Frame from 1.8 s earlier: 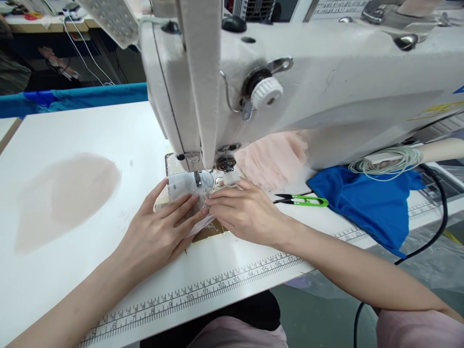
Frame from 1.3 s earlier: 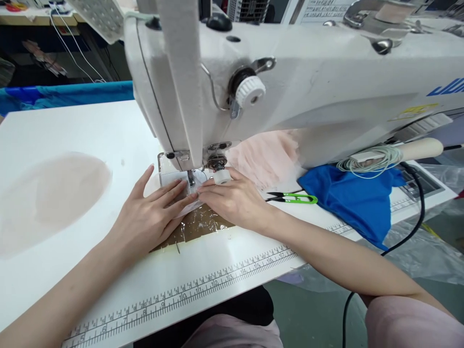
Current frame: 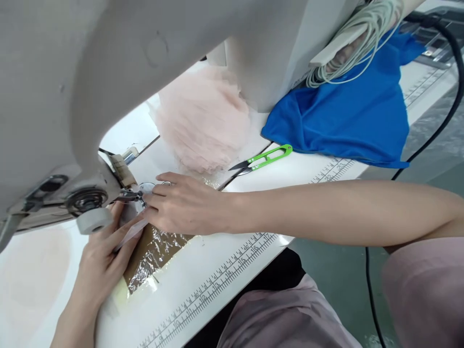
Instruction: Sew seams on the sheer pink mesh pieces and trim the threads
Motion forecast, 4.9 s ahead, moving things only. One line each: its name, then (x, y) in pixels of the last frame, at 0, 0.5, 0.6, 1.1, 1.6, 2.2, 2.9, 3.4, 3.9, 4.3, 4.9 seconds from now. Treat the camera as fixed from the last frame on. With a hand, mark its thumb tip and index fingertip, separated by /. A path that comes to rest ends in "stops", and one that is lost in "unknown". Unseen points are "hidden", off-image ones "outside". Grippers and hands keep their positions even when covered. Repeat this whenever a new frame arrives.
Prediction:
sheer pink mesh piece: (133, 225) (139, 225) (138, 225) (135, 267) (135, 288) outside outside outside outside outside outside
green thread snips: (262, 159) (262, 159) (262, 159) (262, 159) (262, 159) (262, 159) (248, 163) (239, 166) (226, 222) (208, 302) (217, 320)
left hand: (134, 234)/(145, 214) (135, 237)/(148, 216) (136, 237)/(148, 216) (132, 301)/(148, 263) (126, 261)/(129, 255) outside/(78, 307) outside outside outside outside outside
right hand: (156, 204)/(161, 214) (162, 198)/(161, 205) (161, 199)/(159, 206) (151, 232)/(159, 239) (145, 255)/(146, 258) outside/(65, 332) (218, 224)/(206, 214) (247, 192)/(229, 175) (240, 210)/(227, 195) outside outside

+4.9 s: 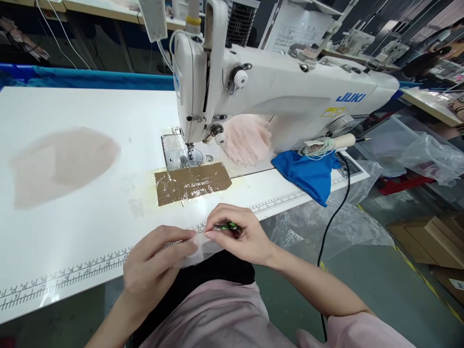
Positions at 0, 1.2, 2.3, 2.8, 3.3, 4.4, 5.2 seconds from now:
sheer pink mesh piece: (203, 248) (198, 249) (205, 258) (206, 257) (207, 258) (192, 254) (201, 258)
green thread snips: (228, 227) (221, 250) (226, 242) (225, 246) (230, 240) (220, 233) (227, 226)
left hand: (180, 246)/(198, 251) (183, 243)/(202, 251) (209, 238)/(207, 245) (211, 237)/(207, 247) (212, 240)/(210, 251) (199, 239)/(196, 250) (207, 244)/(197, 263)
right hand: (206, 233)/(207, 234) (215, 235)/(207, 237) (217, 228)/(212, 229) (226, 229)/(210, 228) (224, 222)/(216, 226) (201, 249)/(211, 247) (217, 232)/(221, 239)

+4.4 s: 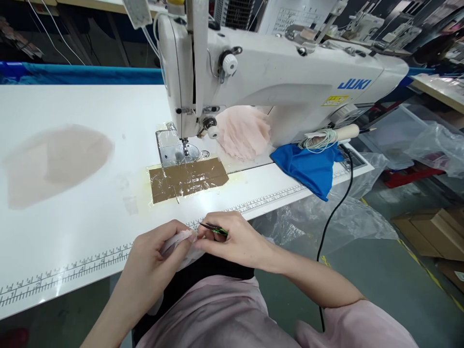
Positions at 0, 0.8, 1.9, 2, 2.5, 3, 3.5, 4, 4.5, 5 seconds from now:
sheer pink mesh piece: (185, 251) (193, 256) (199, 254) (199, 253) (196, 249) (205, 255) (200, 249) (193, 256) (195, 246) (196, 253)
green thread snips: (215, 230) (222, 223) (230, 230) (230, 226) (232, 221) (236, 220) (242, 226) (223, 227) (226, 237) (225, 232)
left hand: (192, 237)/(190, 247) (200, 241)/(191, 260) (186, 234)/(187, 237) (188, 237)/(186, 242) (173, 230)/(173, 235) (190, 239)/(191, 248) (191, 232)/(190, 239) (182, 224)/(184, 235) (192, 228)/(187, 240) (194, 231)/(192, 239)
right hand: (194, 246)/(205, 244) (208, 230)/(213, 236) (207, 228)/(211, 240) (205, 229)/(209, 237) (207, 231)/(210, 230) (212, 222)/(213, 237) (215, 220)/(211, 223) (199, 230)/(202, 241) (205, 234)/(199, 232) (205, 230)/(199, 232)

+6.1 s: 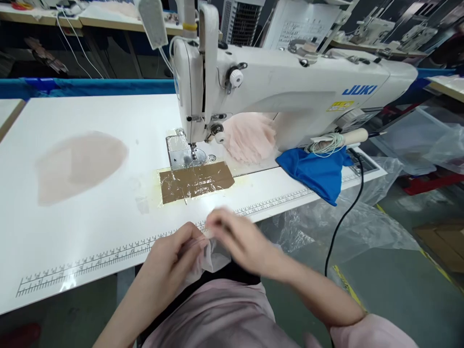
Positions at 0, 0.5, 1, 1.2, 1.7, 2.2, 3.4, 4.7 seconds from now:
sheer pink mesh piece: (207, 256) (204, 257) (201, 253) (200, 250) (192, 252) (188, 254) (189, 251) (189, 255)
green thread snips: (252, 228) (271, 231) (234, 233) (235, 227) (229, 231) (225, 245) (225, 265) (204, 232)
left hand: (204, 243)/(198, 260) (204, 237)/(208, 245) (203, 239)/(206, 240) (202, 237)/(196, 235) (196, 240)/(202, 237) (189, 242)/(193, 243) (183, 240)/(186, 241) (188, 239)/(181, 244)
right hand: (214, 223)/(214, 231) (248, 229)/(240, 234) (210, 245)/(210, 245) (209, 246)/(212, 237) (206, 243)/(208, 241) (200, 248)/(196, 253) (200, 268)/(200, 269) (208, 235)/(196, 224)

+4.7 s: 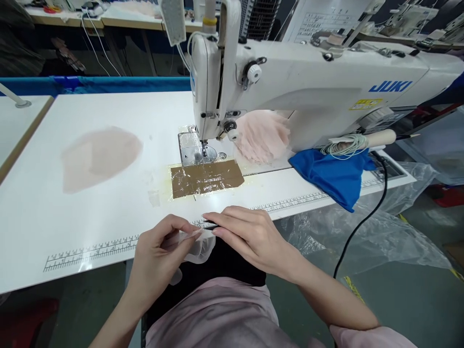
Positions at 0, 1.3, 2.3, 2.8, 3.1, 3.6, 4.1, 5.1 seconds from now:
sheer pink mesh piece: (197, 247) (196, 249) (198, 247) (202, 251) (201, 255) (199, 258) (198, 257) (197, 252)
green thread snips: (212, 226) (204, 234) (244, 222) (223, 219) (230, 205) (221, 215) (219, 215) (237, 200)
left hand: (197, 232)/(190, 236) (196, 232)/(189, 242) (202, 228)/(187, 235) (205, 234)/(191, 233) (208, 238)/(191, 234) (210, 239)/(193, 229) (210, 239)/(194, 229) (208, 233)/(195, 221)
right hand: (217, 230)/(205, 218) (208, 237)/(201, 228) (215, 247)/(224, 242) (203, 247)/(202, 234) (207, 233)/(219, 225) (205, 232)/(202, 234) (201, 231)/(207, 233) (219, 207)/(216, 206)

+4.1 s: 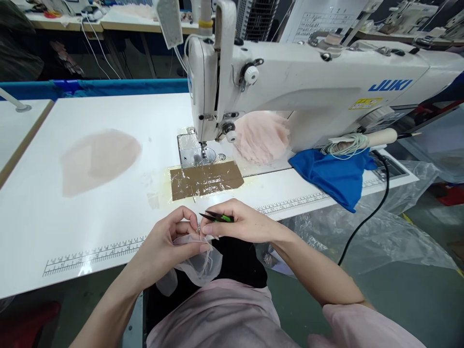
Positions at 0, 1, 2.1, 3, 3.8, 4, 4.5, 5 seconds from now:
sheer pink mesh piece: (197, 261) (197, 256) (186, 220) (196, 188) (199, 189) (196, 188) (199, 183) (207, 178)
green thread snips: (218, 217) (236, 202) (291, 180) (288, 165) stops
left hand: (210, 242)/(194, 232) (208, 236)/(194, 224) (203, 188)/(196, 189) (201, 168)/(199, 174) (204, 169)/(201, 175) (202, 171)/(201, 177) (206, 161)/(203, 166) (204, 168)/(206, 163)
right hand: (200, 235)/(206, 236) (218, 210)/(215, 208) (291, 180)/(279, 166) (224, 160)/(212, 156) (215, 169)/(202, 163) (218, 165)/(203, 156) (217, 163)/(214, 166) (217, 165)/(212, 168)

